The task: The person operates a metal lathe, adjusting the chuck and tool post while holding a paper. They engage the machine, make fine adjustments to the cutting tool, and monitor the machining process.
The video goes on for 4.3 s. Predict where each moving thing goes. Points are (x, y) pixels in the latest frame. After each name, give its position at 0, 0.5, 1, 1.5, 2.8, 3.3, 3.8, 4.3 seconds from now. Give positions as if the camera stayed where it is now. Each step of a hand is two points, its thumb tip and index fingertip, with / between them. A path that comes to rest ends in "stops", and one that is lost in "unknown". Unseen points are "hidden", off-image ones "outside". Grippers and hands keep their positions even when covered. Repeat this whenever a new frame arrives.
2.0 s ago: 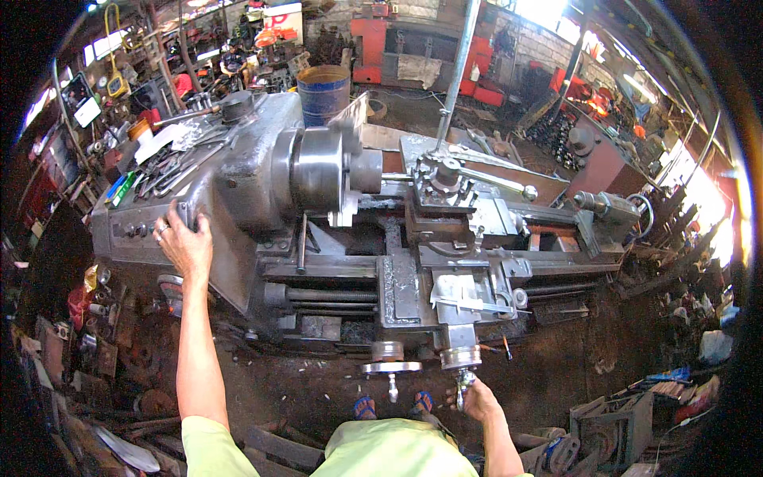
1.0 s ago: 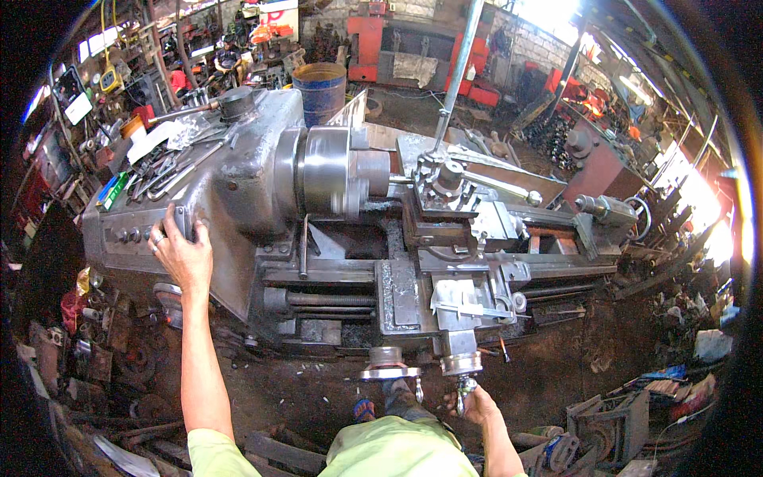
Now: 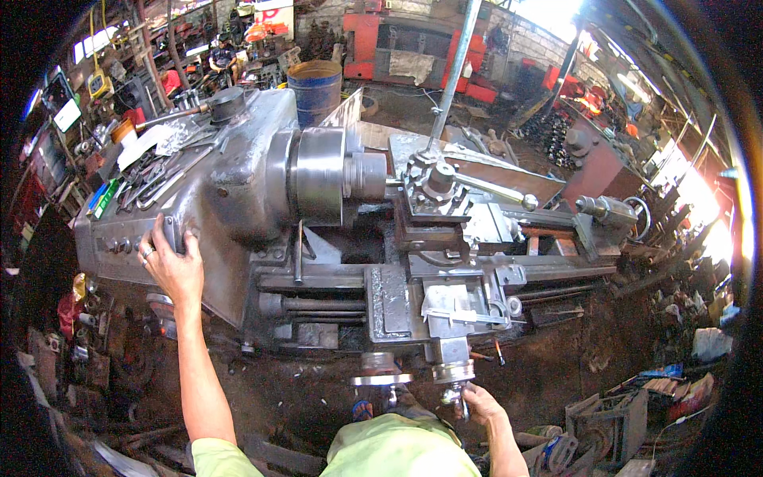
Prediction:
round red-ringed speed selector with handles: (161, 314) (161, 314) (161, 314) (161, 314) (161, 314) (177, 318) stops
left hand: (183, 232)/(158, 214) (184, 235)/(158, 217) (188, 228)/(160, 214) (312, 369)/(288, 366) (231, 353)/(224, 346) (199, 327)/(187, 328) (197, 326)/(198, 324) (195, 333)/(185, 327)
right hand: (461, 392)/(454, 388) (437, 406)/(438, 415) (448, 403)/(441, 407) (471, 408)/(471, 409) (445, 408)/(447, 408) (455, 407)/(455, 408) (454, 423)/(459, 421) (475, 392)/(479, 390)

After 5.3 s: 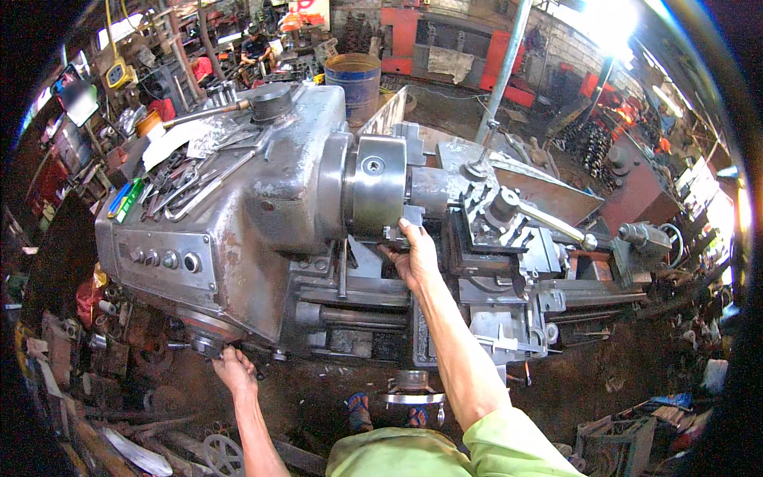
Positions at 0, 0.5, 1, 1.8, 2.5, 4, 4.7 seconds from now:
long metal gear lever with round hub: (217, 111) (217, 111) (217, 111) (232, 118) (234, 123) (262, 123) (262, 123)
left hand: (231, 348)/(228, 348) (226, 347)/(211, 338) (174, 133)/(167, 113) (197, 136)/(194, 130) (207, 144)/(199, 133) (445, 410)/(432, 400) (469, 407)/(455, 398)
right hand: (404, 221)/(402, 217) (404, 220)/(404, 217) (475, 344)/(469, 331) (412, 286)/(435, 263) (402, 224)/(401, 225) (493, 405)/(488, 408) (483, 412)/(454, 409)

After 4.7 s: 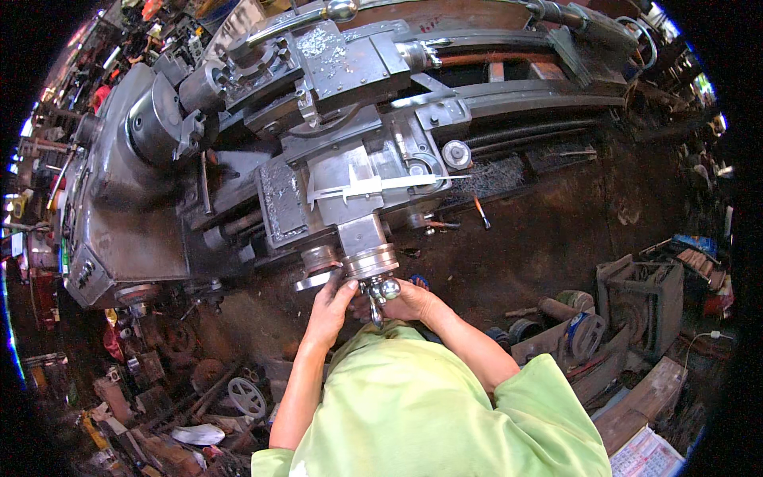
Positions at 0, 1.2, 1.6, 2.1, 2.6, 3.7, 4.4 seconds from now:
left hand: (353, 282)/(351, 271) (387, 270)/(366, 258) (369, 271)/(369, 258) (364, 273)/(375, 257) (365, 274)/(376, 256) (362, 273)/(376, 256) (343, 311)/(350, 302)
right hand: (387, 283)/(359, 285) (383, 289)/(381, 252) (369, 291)/(394, 247) (365, 293)/(406, 247) (367, 294)/(409, 248) (364, 293)/(408, 247) (452, 236)/(457, 235)

